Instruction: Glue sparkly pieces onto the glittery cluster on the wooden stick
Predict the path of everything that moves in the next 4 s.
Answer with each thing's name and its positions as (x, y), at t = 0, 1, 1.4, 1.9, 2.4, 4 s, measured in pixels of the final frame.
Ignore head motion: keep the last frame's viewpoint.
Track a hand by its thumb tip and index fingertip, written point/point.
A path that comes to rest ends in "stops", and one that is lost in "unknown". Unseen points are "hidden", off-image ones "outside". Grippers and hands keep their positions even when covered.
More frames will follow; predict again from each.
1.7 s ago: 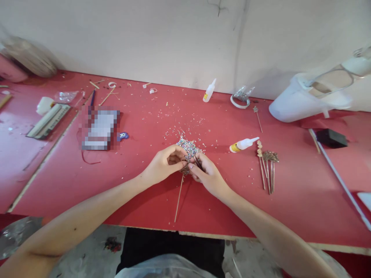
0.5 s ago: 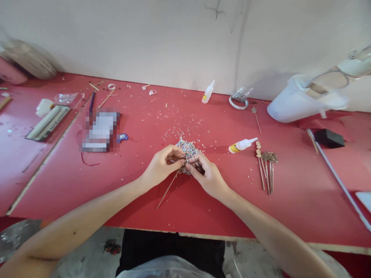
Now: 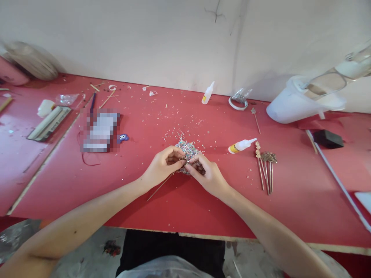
thin stick with glittery ornament head: (167, 179) (151, 192) (164, 178) (163, 178) (163, 179) (169, 181)
metal tweezers: (196, 164) (198, 164) (198, 163) (203, 152) hidden (208, 156)
right hand: (188, 167)/(191, 167) (190, 165)/(196, 170) (191, 162)/(194, 168) (200, 153)/(199, 155) (197, 157)/(195, 157) (256, 155)/(272, 147)

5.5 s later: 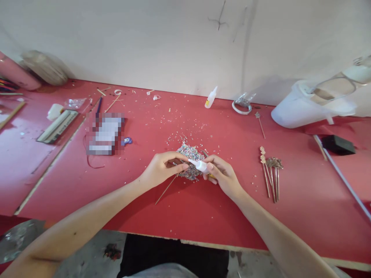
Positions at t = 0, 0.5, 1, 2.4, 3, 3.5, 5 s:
white glue bottle with yellow label: (204, 168) (203, 171) (201, 171) (226, 171) (208, 166) (212, 166) (212, 181)
left hand: (188, 166)/(189, 162) (186, 166)/(186, 170) (181, 167)/(181, 170) (183, 165)/(187, 162) (187, 166)/(190, 168) (189, 173)/(190, 176) (188, 171)/(189, 172)
right hand: (208, 163)/(202, 166) (203, 168)/(202, 172) (200, 170)/(199, 172) (232, 167)/(217, 170) (209, 162)/(211, 166) (210, 164)/(209, 164) (203, 187)/(204, 172)

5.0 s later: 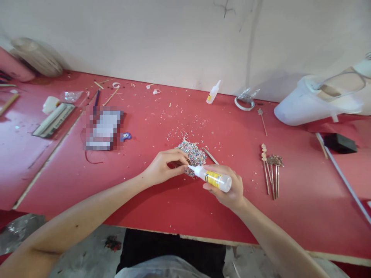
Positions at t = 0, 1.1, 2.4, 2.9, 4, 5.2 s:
thin stick with glittery ornament head: hidden (186, 164) (177, 180) (176, 183) (181, 187) (182, 187)
white glue bottle with yellow label: (212, 178) (219, 159) (220, 156) stops
left hand: (189, 168)/(189, 169) (187, 165)/(190, 165) (190, 166)/(195, 157) stops
right hand: (203, 184)/(205, 169) (224, 156)/(214, 155) (222, 152)/(216, 157) (222, 152)/(214, 155) (221, 150)/(221, 164) (221, 150)/(221, 163)

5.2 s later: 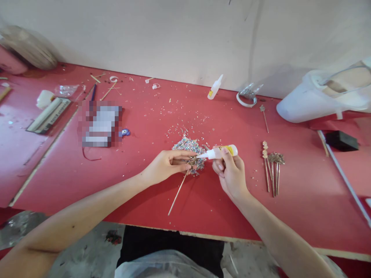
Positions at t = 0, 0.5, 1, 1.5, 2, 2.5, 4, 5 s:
white glue bottle with yellow label: (220, 153) (221, 153) (221, 155) (221, 157) (221, 158) (220, 160) (219, 165) (214, 173)
right hand: (223, 147)/(222, 160) (223, 149)/(220, 157) (223, 151)/(218, 153) (221, 155)/(218, 153) (220, 156)/(218, 153) (217, 159)/(217, 154) (211, 165)/(214, 157) (204, 172)/(208, 162)

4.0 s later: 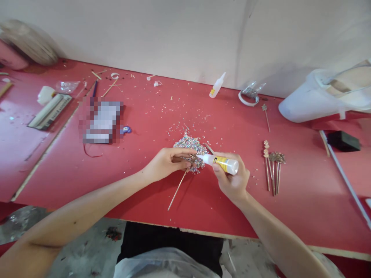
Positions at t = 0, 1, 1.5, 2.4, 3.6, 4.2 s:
white glue bottle with yellow label: (220, 163) (216, 171) (216, 170) (216, 170) (217, 171) (220, 169)
right hand: (213, 163)/(216, 155) (205, 170)/(209, 160) (206, 170)/(209, 160) (206, 170)/(210, 161) (206, 170)/(212, 162) (211, 169)/(214, 160)

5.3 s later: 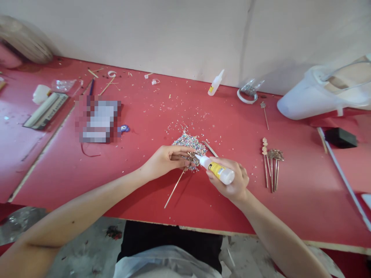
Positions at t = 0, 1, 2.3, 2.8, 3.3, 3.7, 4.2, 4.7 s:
thin stick with glittery ornament head: (179, 180) (178, 179) (177, 177) (178, 173) (178, 170) stops
white glue bottle with yellow label: (217, 169) (215, 169) (241, 144) (228, 140) (234, 142) (231, 141) stops
metal tweezers: (212, 150) (212, 150) (212, 150) (212, 150) (212, 150) (212, 150) (213, 151) (204, 165)
left hand: (191, 163)/(195, 151) (191, 163)/(195, 152) (187, 160)/(191, 148) (185, 157)/(188, 145) (184, 155)/(186, 143) (184, 155)/(187, 144) (183, 154)/(186, 143) (184, 153)/(186, 148)
right hand: (206, 169)/(210, 159) (205, 169)/(209, 160) (236, 150)/(240, 140) (221, 144)/(233, 147) (235, 146)/(243, 143) (238, 142)/(253, 134) (213, 152)/(210, 146) (203, 168)/(196, 166)

